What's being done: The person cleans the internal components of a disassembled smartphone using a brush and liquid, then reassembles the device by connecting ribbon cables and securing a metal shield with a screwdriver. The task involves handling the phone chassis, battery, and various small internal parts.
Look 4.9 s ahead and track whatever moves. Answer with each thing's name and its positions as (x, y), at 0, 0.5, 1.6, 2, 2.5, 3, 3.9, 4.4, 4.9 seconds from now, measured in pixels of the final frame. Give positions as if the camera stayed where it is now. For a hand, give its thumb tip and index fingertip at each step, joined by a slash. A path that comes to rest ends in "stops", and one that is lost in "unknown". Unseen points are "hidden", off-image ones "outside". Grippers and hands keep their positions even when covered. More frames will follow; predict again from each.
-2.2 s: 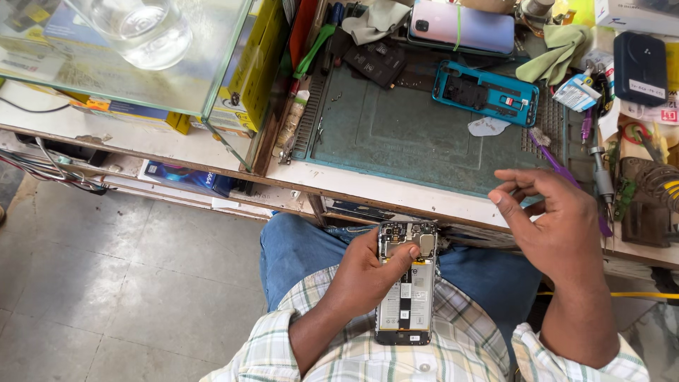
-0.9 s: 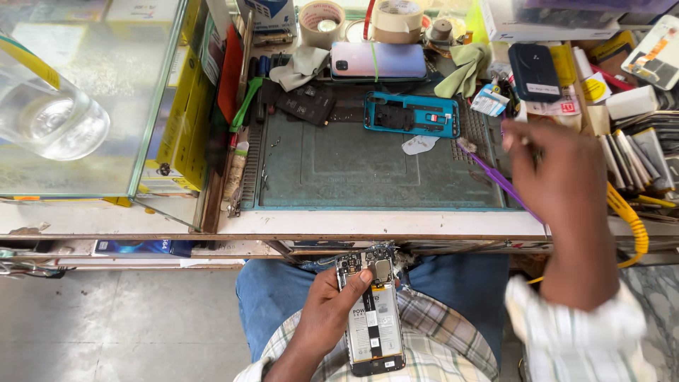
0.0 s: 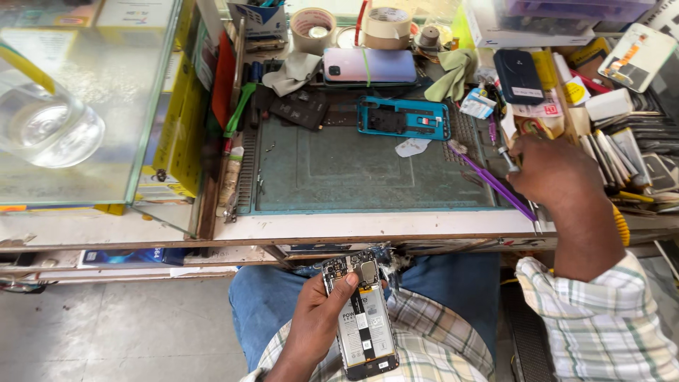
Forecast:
silver precision screwdriver: (521, 183) (517, 88) (461, 100) (470, 97) (458, 107) (463, 117) (475, 94) (482, 105) (448, 204)
left hand: (353, 275)/(370, 279) (356, 275)/(374, 278) (353, 271)/(369, 275) (354, 271)/(369, 279) (353, 271)/(368, 278) (353, 270)/(369, 276) (355, 270)/(368, 277) (355, 269)/(370, 278) (368, 265)/(364, 246)
right hand: (510, 178)/(518, 153) (504, 95)/(519, 80) (448, 114)/(474, 69) (456, 111)/(487, 65) (455, 113)/(450, 100) (455, 126)/(451, 124) (455, 104)/(463, 98) (476, 103)/(479, 92) (460, 203)/(450, 184)

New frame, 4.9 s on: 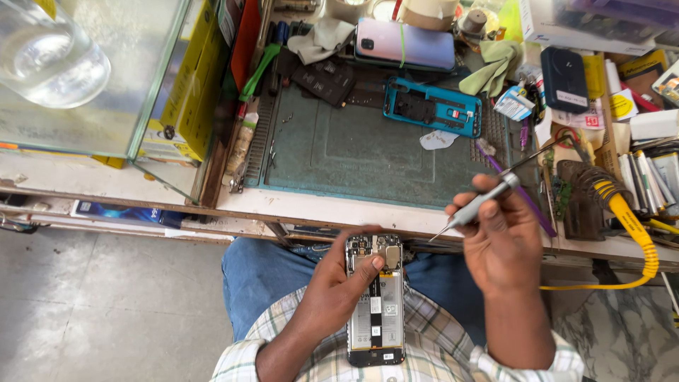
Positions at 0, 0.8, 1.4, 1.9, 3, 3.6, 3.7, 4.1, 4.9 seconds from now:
opened smartphone chassis with battery: (376, 299) (378, 298) (378, 299) (379, 300) (379, 302) (380, 302) (381, 300) (378, 302) (374, 277)
silver precision screwdriver: (477, 206) (434, 243) (436, 249) (436, 250) (423, 269) (414, 271) (412, 266) (472, 192) (499, 183)
left hand: (382, 256)/(378, 235) (389, 268)/(384, 267) (391, 271)/(387, 267) (391, 274)/(388, 270) (390, 273)/(390, 272) (392, 276)/(389, 278) (390, 276)/(391, 275) (385, 284)/(394, 244) (368, 259)/(329, 198)
right hand: (490, 207)/(482, 184) (439, 254)/(445, 234) (440, 261)/(449, 238) (438, 261)/(446, 238) (414, 273)/(403, 256) (415, 280)/(395, 263) (414, 273)/(402, 257) (457, 191)/(461, 179) (424, 277)/(421, 254)

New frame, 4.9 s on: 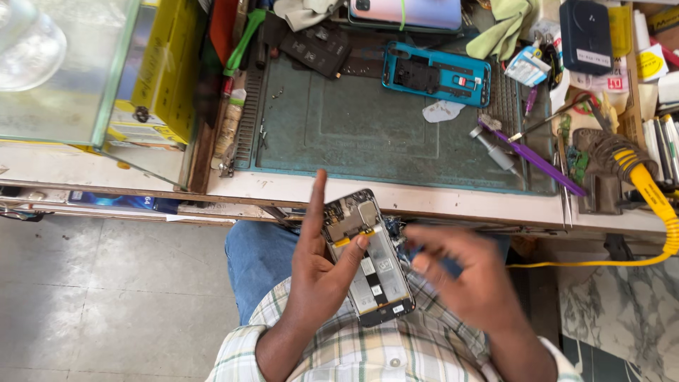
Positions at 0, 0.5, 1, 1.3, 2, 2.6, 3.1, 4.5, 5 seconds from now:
opened smartphone chassis with battery: (367, 258) (365, 260) (372, 267) (376, 275) (377, 279) (380, 282) (381, 278) (371, 277) (375, 270)
black motherboard cover plate: (416, 74) (416, 74) (416, 74) (416, 74) (416, 74) (416, 74) (416, 74) (420, 64) (454, 133)
left hand: (361, 239)/(317, 175) (361, 243)/(315, 176) (367, 255)/(323, 185) (375, 261)/(336, 190) (378, 262)/(343, 190) (383, 267)/(350, 191) (381, 266)/(331, 186) (375, 250)/(364, 208) (378, 239)/(379, 217)
right hand: (422, 255)/(418, 231) (400, 277)/(399, 282) (398, 262)/(403, 287) (400, 253)/(397, 275) (403, 253)/(397, 271) (404, 256)/(406, 271) (413, 254)/(412, 273) (427, 67)/(435, 50) (469, 154)/(481, 129)

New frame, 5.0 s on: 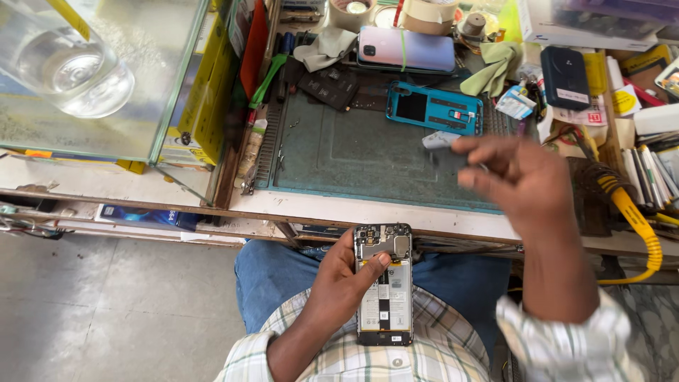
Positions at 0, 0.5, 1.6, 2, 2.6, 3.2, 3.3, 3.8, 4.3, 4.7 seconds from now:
opened smartphone chassis with battery: (384, 284) (386, 282) (387, 284) (386, 286) (387, 285) (396, 293) (396, 293) (396, 297) (394, 294) (390, 291)
black motherboard cover plate: (454, 161) (427, 219) (395, 248) (386, 247) (384, 244) (402, 254) (402, 255) (401, 257) (400, 252) (393, 250)
left hand: (388, 255)/(388, 236) (385, 248)/(390, 235) (367, 254)/(385, 234) (366, 244)/(389, 242) (369, 245)/(387, 245) (382, 255)/(395, 253) (387, 258)/(395, 252) (393, 274)/(394, 251) (397, 272)/(397, 249) (396, 266)/(396, 243)
right hand: (468, 180)/(478, 159) (441, 243)/(444, 231) (412, 278)/(416, 252) (399, 281)/(396, 255) (409, 270)/(411, 239) (431, 262)/(430, 256) (431, 263)/(433, 259) (432, 259)/(425, 257) (429, 255)/(429, 242) (484, 184)/(493, 168)

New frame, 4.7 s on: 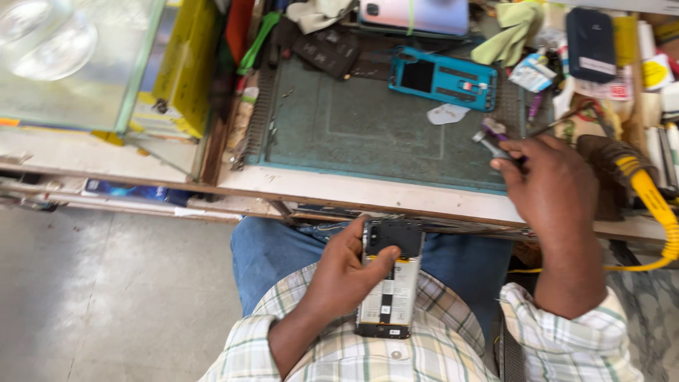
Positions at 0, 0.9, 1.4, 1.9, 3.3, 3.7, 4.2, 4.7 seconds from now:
silver precision screwdriver: (499, 153) (517, 139) (524, 145) (433, 221) (422, 233) (423, 229) (428, 229) (441, 228)
black motherboard cover plate: (394, 239) (403, 238) (402, 237) (400, 235) (399, 232) (400, 232) (403, 234) (408, 238)
left hand: (397, 253)/(397, 228) (405, 251)/(406, 232) (404, 250)/(405, 232) (403, 252)/(404, 229) (403, 253)/(403, 236) (404, 253)/(403, 235) (385, 246)/(401, 245) (388, 251)/(399, 215)
right hand: (496, 164)/(508, 147) (510, 141)/(550, 112) (518, 146)/(562, 116) (432, 229)/(455, 184) (415, 245)/(439, 202) (414, 241)/(440, 189) (414, 242)/(445, 191) (430, 236)/(469, 189)

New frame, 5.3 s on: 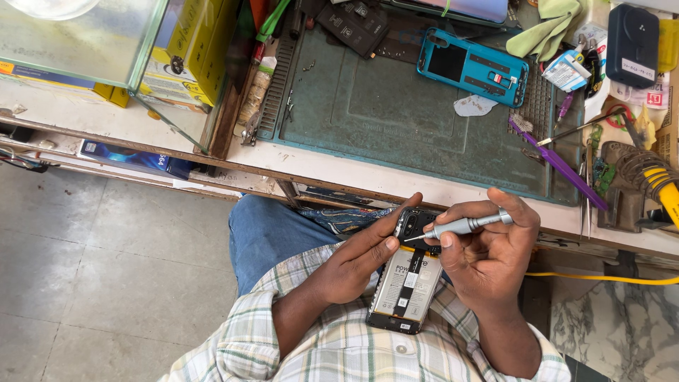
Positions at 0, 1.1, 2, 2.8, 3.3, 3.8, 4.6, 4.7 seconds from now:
silver precision screwdriver: (459, 226) (453, 232) (453, 231) (454, 238) (453, 240) (452, 248) (422, 251) (422, 252)
left hand: (396, 239)/(415, 201) (401, 245)/(423, 207) (401, 241)/(425, 206) (400, 251)/(425, 205) (407, 251)/(425, 204) (419, 245)/(425, 203) (413, 250)/(417, 219) (414, 248)/(419, 223)
right hand: (445, 235)/(493, 191) (440, 241)/(485, 199) (438, 242)/(486, 202) (440, 246)/(493, 209) (438, 248)/(491, 212) (428, 255)/(495, 226) (423, 272)/(436, 247) (421, 268)/(437, 242)

